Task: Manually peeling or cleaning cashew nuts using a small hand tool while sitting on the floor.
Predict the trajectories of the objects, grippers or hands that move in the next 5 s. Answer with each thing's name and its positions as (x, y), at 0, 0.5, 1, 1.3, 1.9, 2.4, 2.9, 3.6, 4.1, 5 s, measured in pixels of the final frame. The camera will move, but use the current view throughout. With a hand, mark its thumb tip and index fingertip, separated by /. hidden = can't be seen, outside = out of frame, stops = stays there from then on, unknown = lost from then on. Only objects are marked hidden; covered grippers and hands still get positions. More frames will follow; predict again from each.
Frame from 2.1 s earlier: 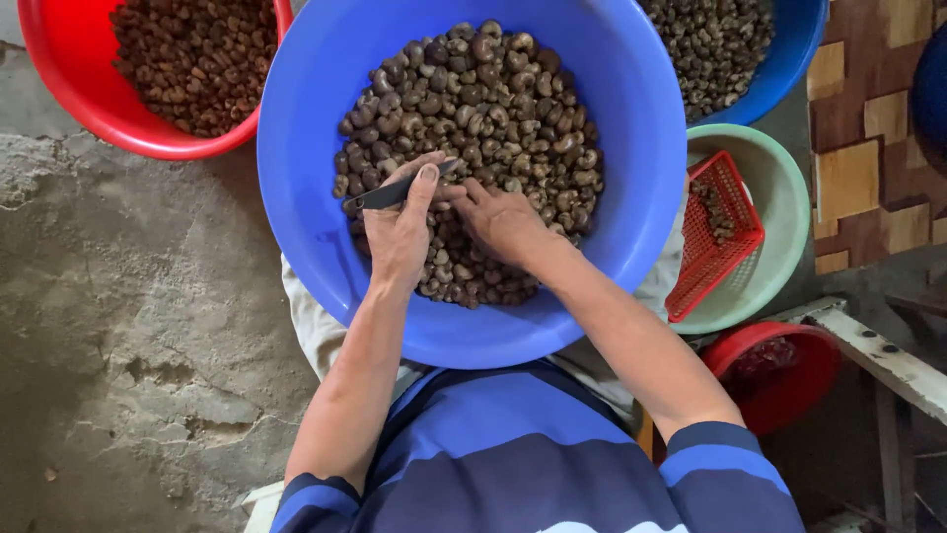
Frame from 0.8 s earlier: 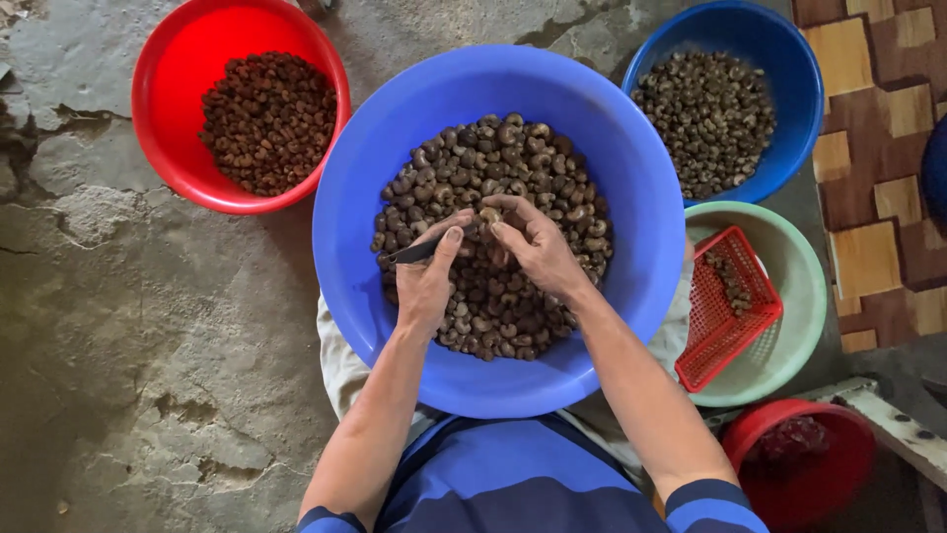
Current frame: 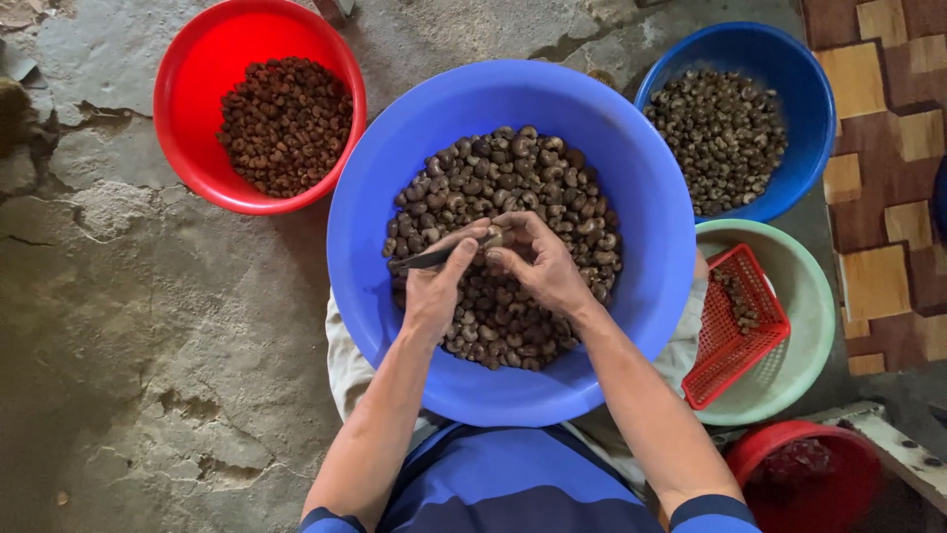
right hand: (494, 249)/(498, 223) (488, 250)/(500, 222) (491, 245)/(504, 226) (491, 245)/(498, 222) (489, 252)/(491, 220) (491, 252)/(496, 221) (489, 253)/(497, 222) (740, 282)/(754, 272) (753, 281)/(773, 274) (498, 242)/(505, 229)

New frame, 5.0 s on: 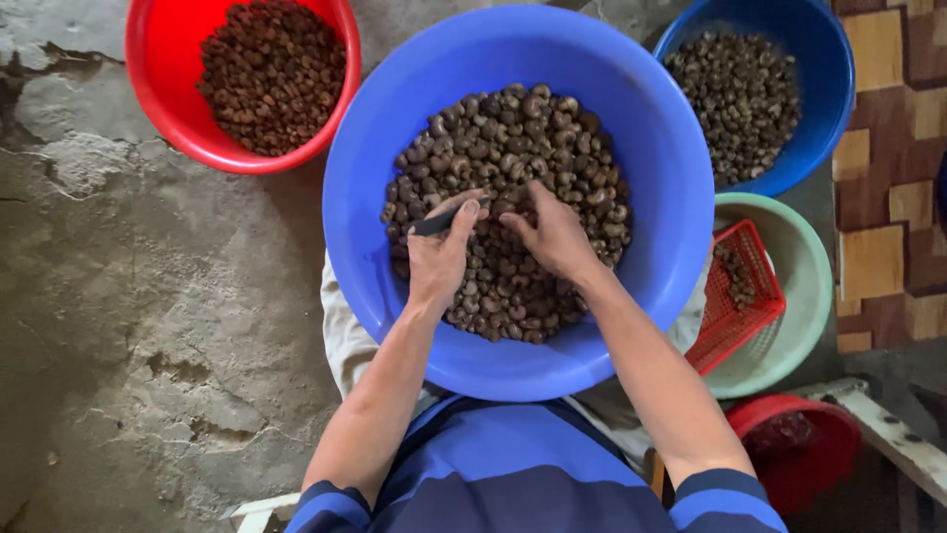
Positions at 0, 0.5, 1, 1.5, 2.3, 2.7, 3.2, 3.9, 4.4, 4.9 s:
left hand: (472, 204)/(478, 193) (485, 211)/(499, 200) (480, 211)/(494, 198) (483, 214)/(496, 204) stops

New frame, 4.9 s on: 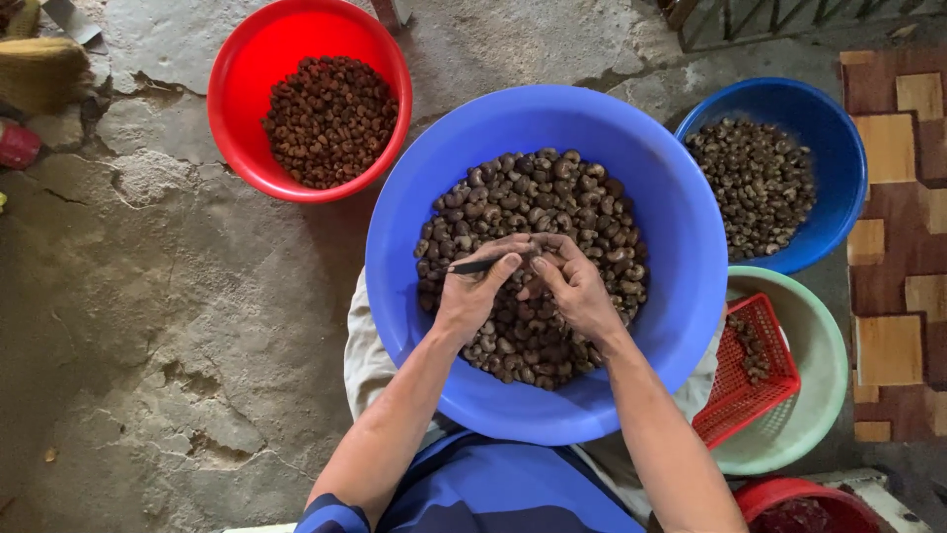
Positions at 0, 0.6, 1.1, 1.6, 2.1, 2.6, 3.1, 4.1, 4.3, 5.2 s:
left hand: (514, 256)/(526, 247) (510, 252)/(524, 245) (511, 253)/(525, 244) (505, 251)/(515, 240) (498, 253)/(506, 241) (496, 241)/(502, 228) (508, 246)/(516, 236) (518, 252)/(529, 243) (519, 253)/(530, 243) (526, 259)/(537, 251)
right hand: (536, 260)/(527, 243) (537, 263)/(530, 243) (538, 261)/(535, 243) (783, 299)/(797, 275) (737, 382)/(747, 378) (655, 257)/(641, 243) (534, 269)/(537, 253) (537, 261)/(533, 237) (538, 266)/(535, 237) (542, 266)/(542, 231)

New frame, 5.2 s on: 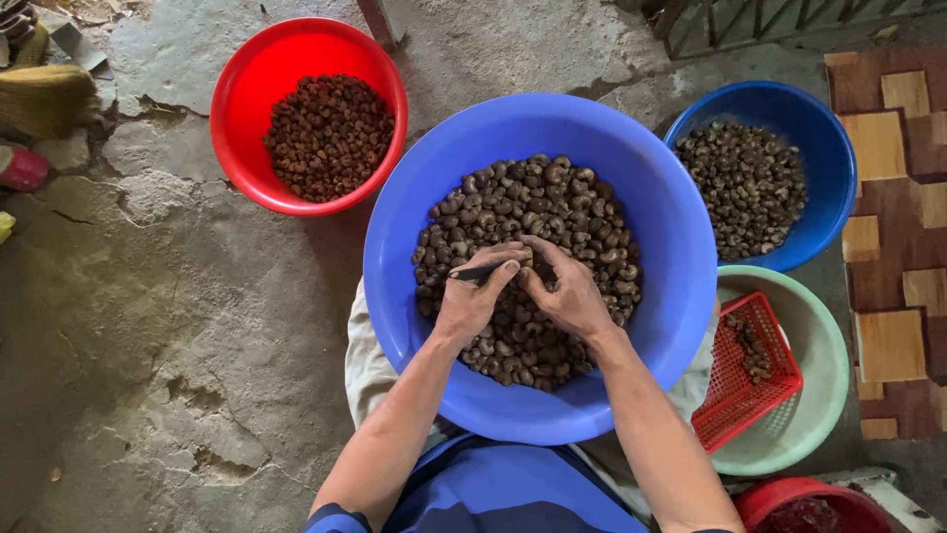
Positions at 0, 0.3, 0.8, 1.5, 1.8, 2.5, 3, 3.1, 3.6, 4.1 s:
small black peeling knife: (482, 271) (482, 272) (476, 272) (473, 269) (474, 268) (470, 266) stops
left hand: (511, 259)/(523, 252) (509, 260)/(522, 250) (506, 257)/(518, 248) (504, 257)/(516, 248) (505, 256)/(516, 248) (503, 255)/(517, 246) (497, 254)/(512, 247) stops

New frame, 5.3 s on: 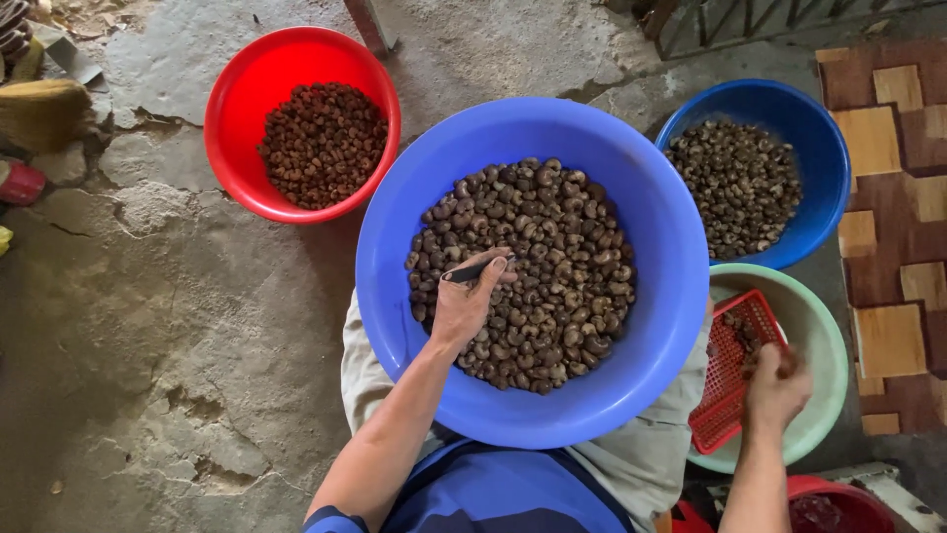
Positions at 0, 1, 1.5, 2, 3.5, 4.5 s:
left hand: (502, 263)/(506, 248) (481, 252)/(489, 240) (501, 260)/(512, 249) (507, 266)/(520, 257) (502, 260)/(512, 255) (495, 257)/(501, 251)
right hand: (772, 350)/(782, 350) (497, 339)/(485, 320) (535, 265)/(534, 248) (529, 270)/(530, 250) (523, 274)/(526, 250) (736, 358)/(756, 355)

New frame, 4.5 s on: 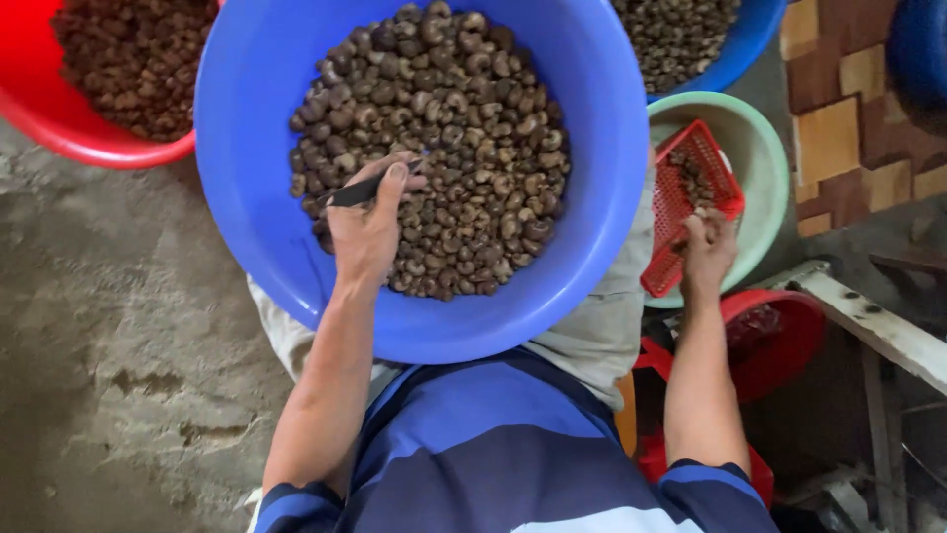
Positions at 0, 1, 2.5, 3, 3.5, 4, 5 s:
small black peeling knife: (363, 191) (367, 185) (371, 191) (373, 189) (367, 185) (362, 186) (378, 177)
left hand: (397, 168)/(407, 157) (394, 160)/(406, 144) (395, 165)/(413, 147) (400, 164)/(413, 150) (401, 163)/(411, 151) (400, 159)/(403, 143) (414, 158)/(412, 146)
right hand: (694, 214)/(714, 206) (460, 179)/(462, 169) (426, 163)/(420, 141) (421, 167)/(416, 135) (421, 172)/(422, 146) (436, 163)/(425, 129) (439, 171)/(433, 132)

